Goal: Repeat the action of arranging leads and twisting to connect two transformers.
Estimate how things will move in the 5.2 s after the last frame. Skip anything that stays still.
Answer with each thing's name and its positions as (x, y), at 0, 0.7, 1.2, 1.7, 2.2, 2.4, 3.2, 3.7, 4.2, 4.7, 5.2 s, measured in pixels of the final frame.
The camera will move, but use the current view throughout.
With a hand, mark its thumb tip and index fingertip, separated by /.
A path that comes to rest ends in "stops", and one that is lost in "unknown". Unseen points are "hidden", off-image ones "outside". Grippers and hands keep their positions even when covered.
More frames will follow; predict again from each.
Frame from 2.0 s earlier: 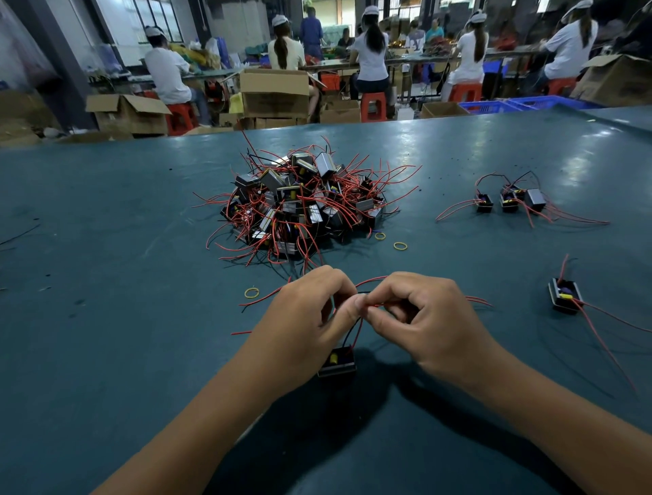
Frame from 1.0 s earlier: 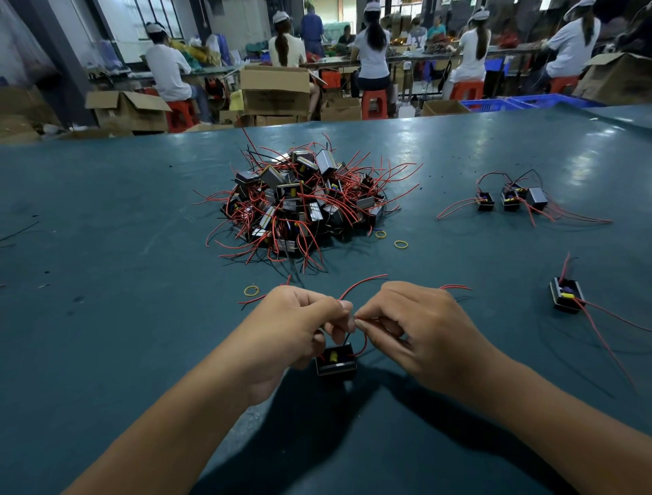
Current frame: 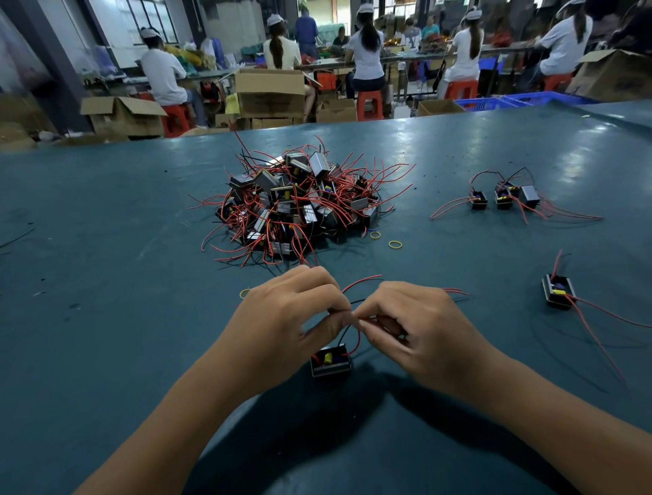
black transformer with red and black leads: (331, 361) (331, 361) (330, 362) (330, 361) (331, 361) (332, 361) (335, 361) (335, 359) (339, 351) (346, 350) (350, 353)
left hand: (352, 306)/(346, 313) (345, 310)/(337, 340) (338, 310)/(352, 305) (353, 316)/(351, 310) (353, 305)/(345, 313) (358, 302)/(350, 318) (348, 302)/(359, 305) (341, 306)/(367, 297) (342, 293)/(311, 316) (360, 303)/(322, 324) (370, 314)/(352, 321)
right hand: (359, 316)/(358, 315) (357, 315)/(364, 319) (361, 311)/(367, 315) (359, 315)/(363, 319) (357, 318)/(358, 314) (358, 311)/(367, 315) (364, 305)/(368, 310) (369, 299)/(374, 307) (370, 291)/(380, 300) (373, 290)/(380, 304) (372, 293)/(379, 306)

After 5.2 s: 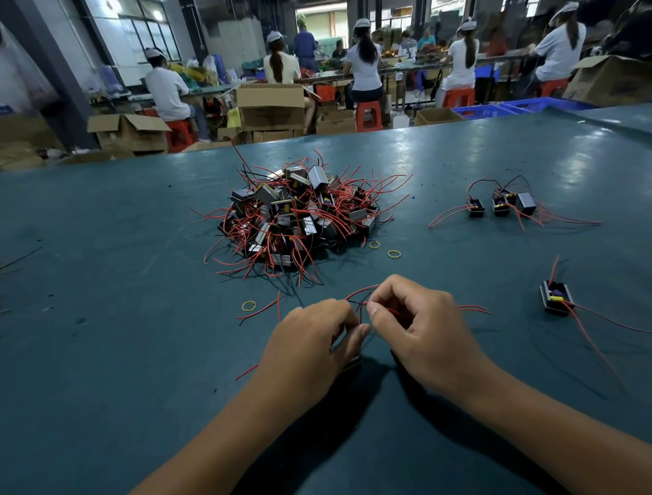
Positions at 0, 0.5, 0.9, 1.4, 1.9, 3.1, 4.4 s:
black transformer with red and black leads: (349, 363) (331, 369) (334, 372) (319, 376) (318, 375) (333, 373) (336, 381)
left hand: (368, 325)/(351, 332) (346, 307)/(330, 322) (360, 336)/(341, 326) (336, 343)/(338, 335) (336, 315)/(336, 325) (350, 313)/(347, 328) (354, 300)/(348, 310)
right hand: (369, 304)/(377, 317) (392, 273)/(394, 284) (361, 333)/(371, 320) (384, 310)/(378, 310) (372, 294)/(358, 302) (362, 302)/(359, 307) (358, 314)/(356, 317)

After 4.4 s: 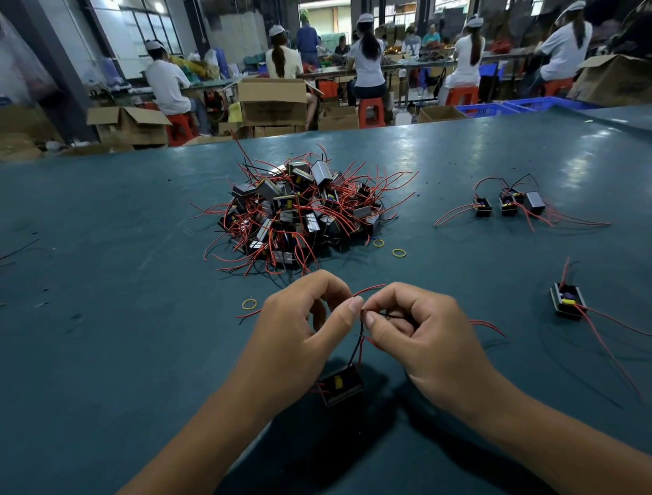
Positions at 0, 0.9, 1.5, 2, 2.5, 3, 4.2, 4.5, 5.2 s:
left hand: (359, 301)/(353, 311) (346, 307)/(341, 327) (358, 317)/(353, 315) (361, 318)/(354, 333) (354, 327)/(348, 351) (363, 324)/(367, 312) (364, 307)/(355, 326) (357, 311)/(355, 337) (367, 328)/(360, 334)
right hand: (364, 316)/(361, 319) (364, 320)/(364, 323) (362, 331)/(365, 338) (363, 336)/(366, 341) (361, 338)/(364, 345) (368, 326)/(372, 333) (369, 323)/(372, 332) (367, 323)/(368, 328) (370, 309)/(370, 318)

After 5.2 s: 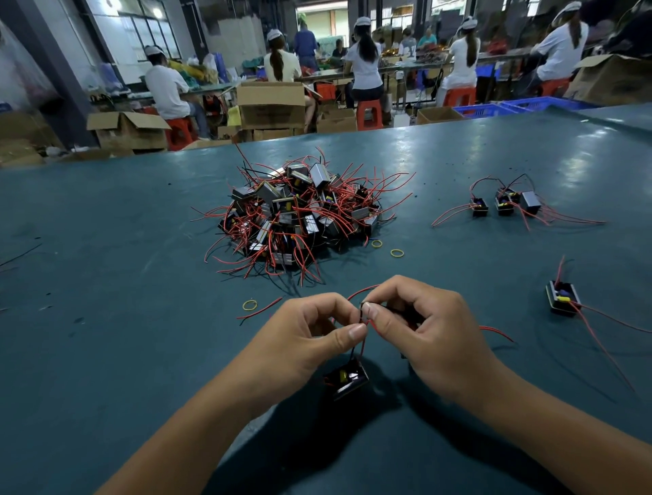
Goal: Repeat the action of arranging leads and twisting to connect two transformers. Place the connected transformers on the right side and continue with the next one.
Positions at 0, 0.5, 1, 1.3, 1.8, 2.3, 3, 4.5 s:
black transformer with red and black leads: (346, 379) (320, 362) (309, 365) (312, 360) (352, 331) (362, 332) hidden (477, 211)
black transformer with red and black leads: hidden (407, 341) (413, 355) (409, 346) (379, 318) (380, 328) (474, 191) (499, 210)
silver-sided transformer with red and black leads: (320, 175) (320, 175) (320, 175) (320, 175) (320, 175) (320, 175) (320, 175) (343, 187)
left hand: (365, 327)/(358, 333) (348, 314)/(340, 325) (323, 298)/(322, 315) (323, 363)/(303, 349) (355, 324)/(349, 327) (380, 337)/(357, 323) (355, 327)/(348, 302) (335, 294)/(334, 298)
right hand: (367, 308)/(368, 317) (364, 311)/(362, 297) (382, 338)/(370, 298) (390, 352)/(395, 330) (371, 307)/(370, 306) (362, 316)/(360, 314) (451, 199)/(479, 195) (361, 225)/(347, 192)

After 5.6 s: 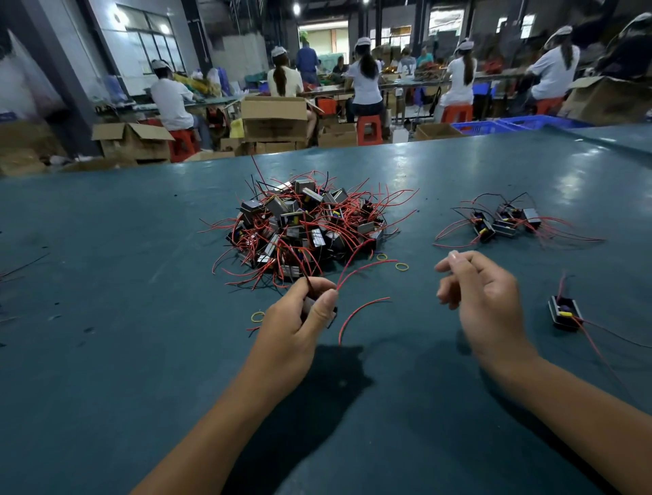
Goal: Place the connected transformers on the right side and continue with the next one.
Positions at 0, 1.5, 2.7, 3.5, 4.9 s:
silver-sided transformer with red and black leads: (319, 310) (372, 369) (330, 355) (336, 348) (328, 348)
left hand: (335, 294)/(338, 293) (379, 364)/(382, 342) (320, 284)/(332, 286) (360, 337)/(349, 336) (346, 340)/(343, 347)
right hand: (454, 252)/(436, 272) (385, 308)/(388, 316) (390, 314)/(395, 321) (390, 318)/(392, 324) (399, 323)/(393, 321)

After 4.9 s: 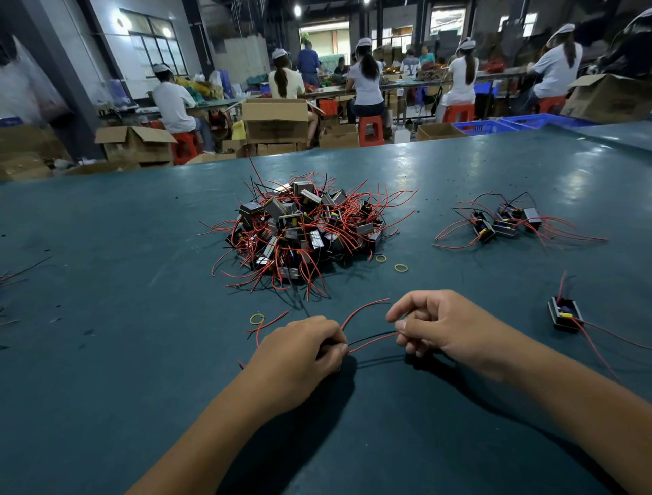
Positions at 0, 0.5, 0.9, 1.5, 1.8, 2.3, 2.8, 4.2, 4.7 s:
silver-sided transformer with red and black leads: (326, 351) (325, 350) (324, 351) (326, 350) (325, 350) (325, 346) hidden (308, 358) hidden
black transformer with metal side and red leads: (310, 197) (310, 197) (310, 197) (310, 197) (310, 197) (310, 197) (305, 198) (406, 294) (407, 296)
left hand: (344, 343)/(341, 349) (344, 344)/(341, 350) (345, 343)/(344, 350) (344, 339)/(343, 349) (343, 339)/(342, 349) (343, 337)/(345, 345) (347, 335)/(327, 339) (310, 317)/(294, 332) (359, 338)/(354, 350)
right hand: (397, 325)/(391, 324) (404, 309)/(405, 321) (398, 331)/(405, 342) (400, 345)/(398, 355) (403, 340)/(399, 349) (412, 290)/(415, 305) (300, 194)/(309, 192) (414, 293)/(411, 289) (412, 299)/(413, 296)

